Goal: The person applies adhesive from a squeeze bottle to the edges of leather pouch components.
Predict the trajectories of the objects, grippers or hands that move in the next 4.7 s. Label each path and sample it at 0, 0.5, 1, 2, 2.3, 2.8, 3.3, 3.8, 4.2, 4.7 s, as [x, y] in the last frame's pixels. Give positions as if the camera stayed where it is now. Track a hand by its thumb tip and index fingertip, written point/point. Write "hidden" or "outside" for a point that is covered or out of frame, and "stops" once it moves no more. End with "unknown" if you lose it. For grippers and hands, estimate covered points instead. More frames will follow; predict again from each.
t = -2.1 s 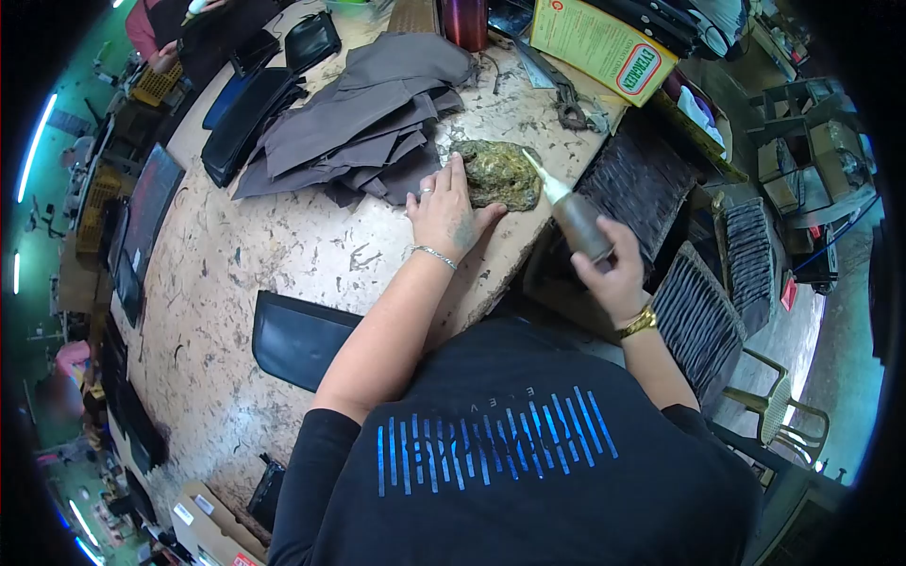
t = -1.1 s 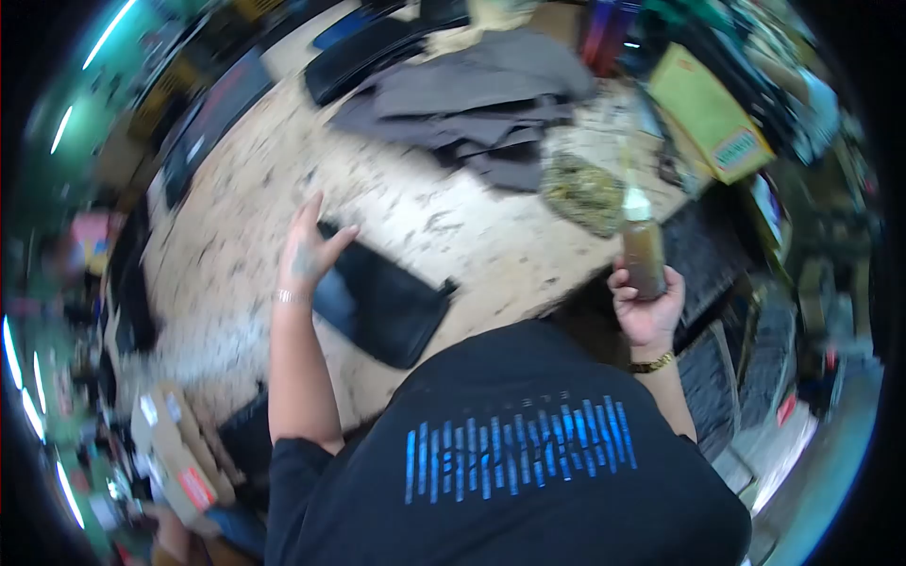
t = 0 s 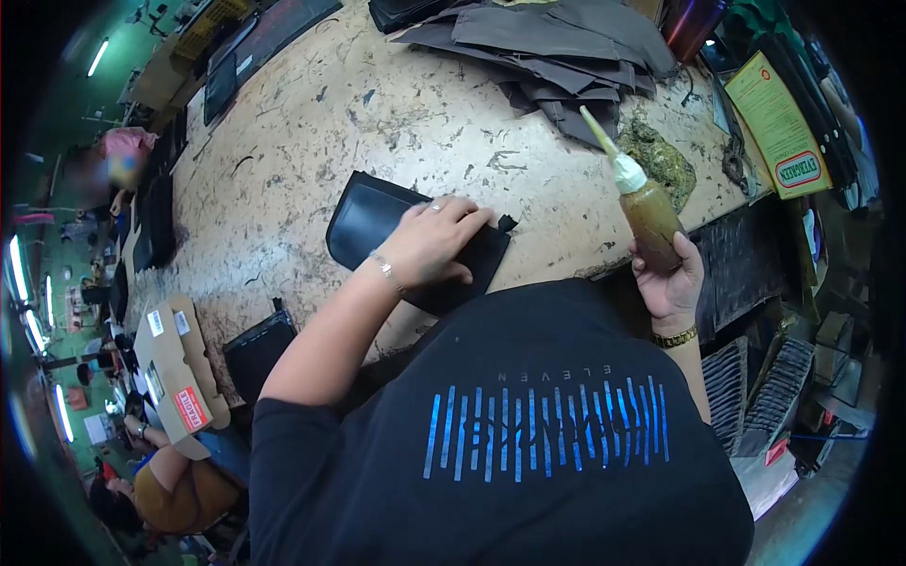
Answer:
amber glue squeeze bottle: [647, 212] [721, 158] [622, 150] [604, 183] [605, 182] [611, 176] [577, 180] [561, 192] [570, 183] [565, 84]
black leather pouch with brown side: [413, 243] [365, 132] [318, 141] [353, 160] [349, 159] [361, 155] [333, 153] [338, 155] [317, 157] [320, 185]
left hand: [465, 277]/[490, 214] [387, 132]/[378, 108] [375, 171]/[375, 112] [407, 178]/[396, 144] [408, 176]/[397, 143] [412, 179]/[400, 143] [399, 166]/[389, 154] [400, 169]/[392, 166] [389, 168]/[382, 159] [388, 96]/[398, 90]
right hand: [677, 237]/[656, 213] [755, 192]/[763, 155] [680, 179]/[685, 111] [669, 194]/[647, 145] [669, 196]/[653, 140] [667, 195]/[659, 140] [626, 213]/[634, 149] [609, 229]/[633, 155] [608, 235]/[635, 158] [628, 93]/[555, 72]

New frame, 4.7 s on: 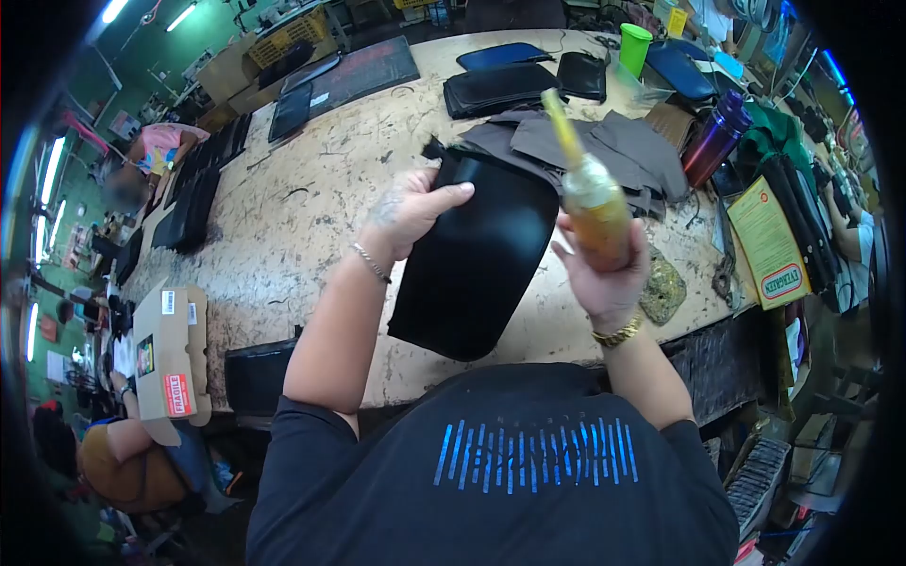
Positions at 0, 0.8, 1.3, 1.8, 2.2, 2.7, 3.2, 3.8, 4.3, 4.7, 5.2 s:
amber glue squeeze bottle: [596, 209] [543, 143] [533, 182] [553, 203] [485, 219] [479, 223] [481, 224] [470, 240] [484, 213] [486, 207] [467, 232]
black leather pouch with brown side: [474, 252] [473, 202] [416, 245] [403, 300] [404, 299] [403, 298] [402, 299] [400, 299] [416, 268] stops
left hand: [470, 189]/[474, 186] [451, 291]/[473, 288] [397, 310]/[389, 287] [389, 346]/[383, 331] stops
right hand: [640, 222]/[591, 199] [587, 147]/[552, 141] [574, 179]/[554, 177] [579, 213]/[586, 180] [498, 222]/[509, 199] [491, 226]/[501, 201] [494, 224]/[504, 202] [486, 237]/[494, 219] [505, 211]/[511, 193] [502, 205]/[510, 189] [485, 225]/[490, 208]

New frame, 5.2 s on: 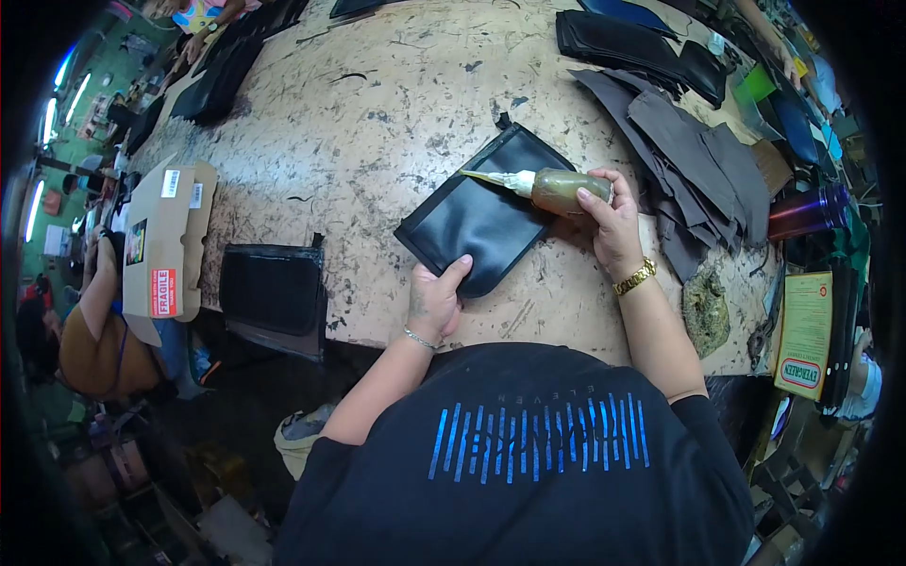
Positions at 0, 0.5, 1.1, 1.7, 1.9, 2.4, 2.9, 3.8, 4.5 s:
amber glue squeeze bottle: [558, 190] [534, 212] [501, 247] [522, 239] [541, 226] [574, 189] [583, 172] [619, 173] [597, 161]
right hand: [584, 191]/[592, 174] [561, 214]/[570, 192] [521, 266]/[538, 224] [543, 258]/[567, 222] [563, 243]/[583, 209] [596, 201]/[611, 178] [605, 178]/[616, 160] [640, 182]/[650, 166] [606, 176]/[626, 156]

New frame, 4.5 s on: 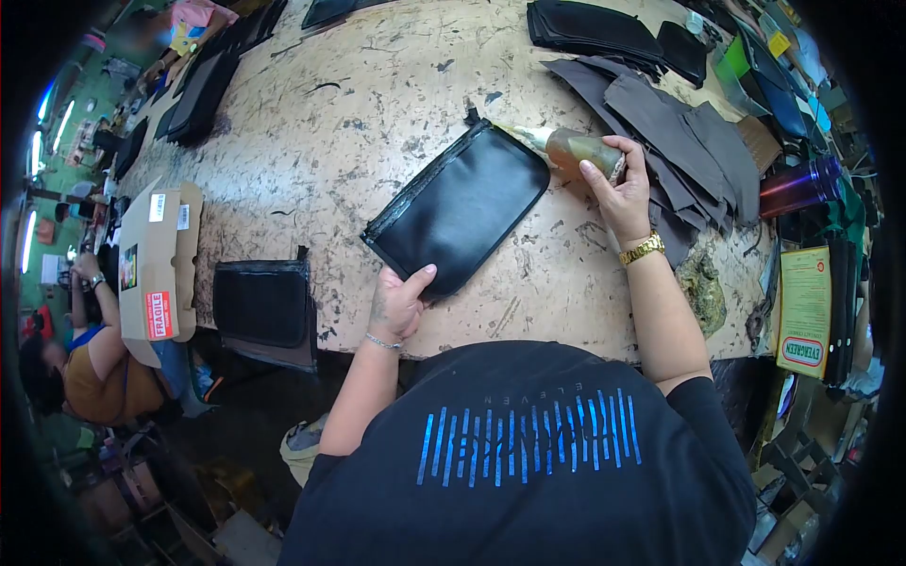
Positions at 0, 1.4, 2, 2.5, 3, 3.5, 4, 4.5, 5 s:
amber glue squeeze bottle: [573, 151] [552, 180] [512, 219] [477, 254] [466, 271] [639, 312] [691, 322] [619, 349] [624, 344]
black leather pouch with brown side: [459, 208] [452, 209] [453, 211] [451, 207] [455, 203] [457, 212] [356, 221] [340, 204] [350, 198]
left hand: [434, 266]/[428, 238] [435, 268]/[428, 238] [436, 269]/[428, 237] [434, 268]/[428, 239] [434, 272]/[429, 248] [430, 270]/[425, 243] [320, 243]/[312, 205] [303, 218]/[305, 180] [313, 210]/[316, 176]
right hand: [584, 166]/[604, 144] [571, 183]/[584, 166] [538, 222]/[551, 198] [502, 268]/[517, 230] [490, 288]/[506, 240] [668, 326]/[640, 300] [706, 396]/[784, 296] [619, 436]/[776, 347] [607, 408]/[769, 362]

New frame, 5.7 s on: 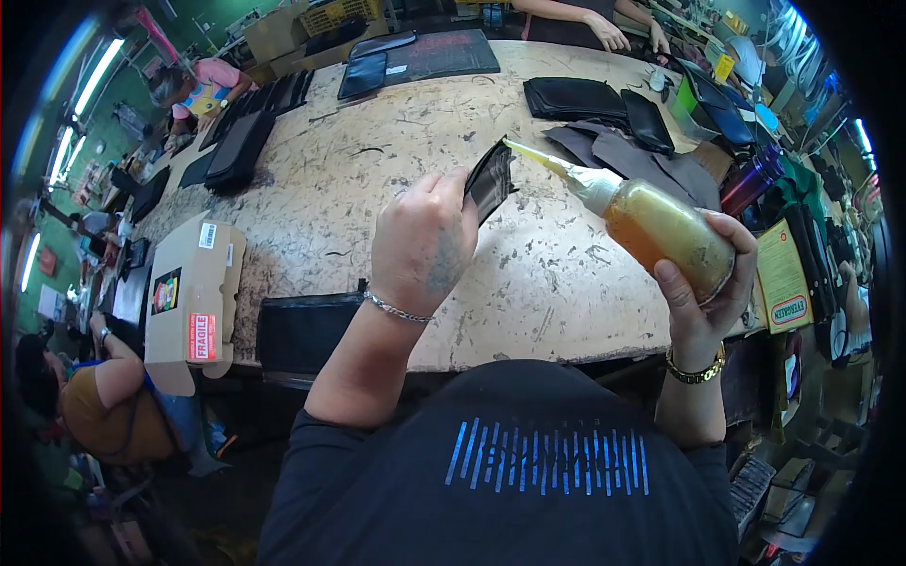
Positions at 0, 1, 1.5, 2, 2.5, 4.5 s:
amber glue squeeze bottle: hidden [643, 241] [636, 204] [511, 202] [586, 40] [545, 201]
black leather pouch with brown side: [488, 184] [498, 190] [486, 189] [426, 159] [482, 123] hidden
left hand: [465, 195]/[465, 173] [472, 194]/[472, 177] [460, 177]/[460, 181] [434, 178]/[449, 164] [495, 227]/[530, 229] unknown

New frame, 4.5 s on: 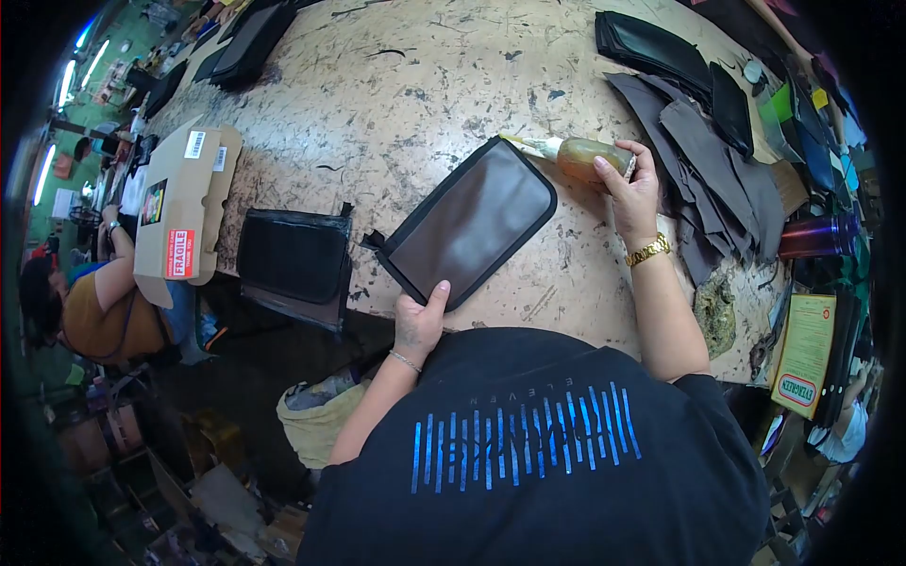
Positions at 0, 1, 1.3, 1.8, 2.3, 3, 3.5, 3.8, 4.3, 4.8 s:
amber glue squeeze bottle: [583, 160] [553, 189] [610, 137] [585, 129] [561, 153] [529, 179] [506, 207] [496, 220] [579, 170] [585, 138]
black leather pouch with brown side: hidden [474, 194] [489, 179] [487, 178] [479, 179] [482, 180] [482, 172] [481, 173] [470, 188] [467, 186]
right hand: [598, 161]/[613, 146] [582, 190]/[590, 170] [631, 139]/[641, 131] [601, 130]/[613, 120] [582, 152]/[591, 138] [554, 176]/[564, 157] [528, 212]/[545, 178] [512, 237]/[535, 199] [612, 176]/[618, 156] [598, 145]/[615, 131]

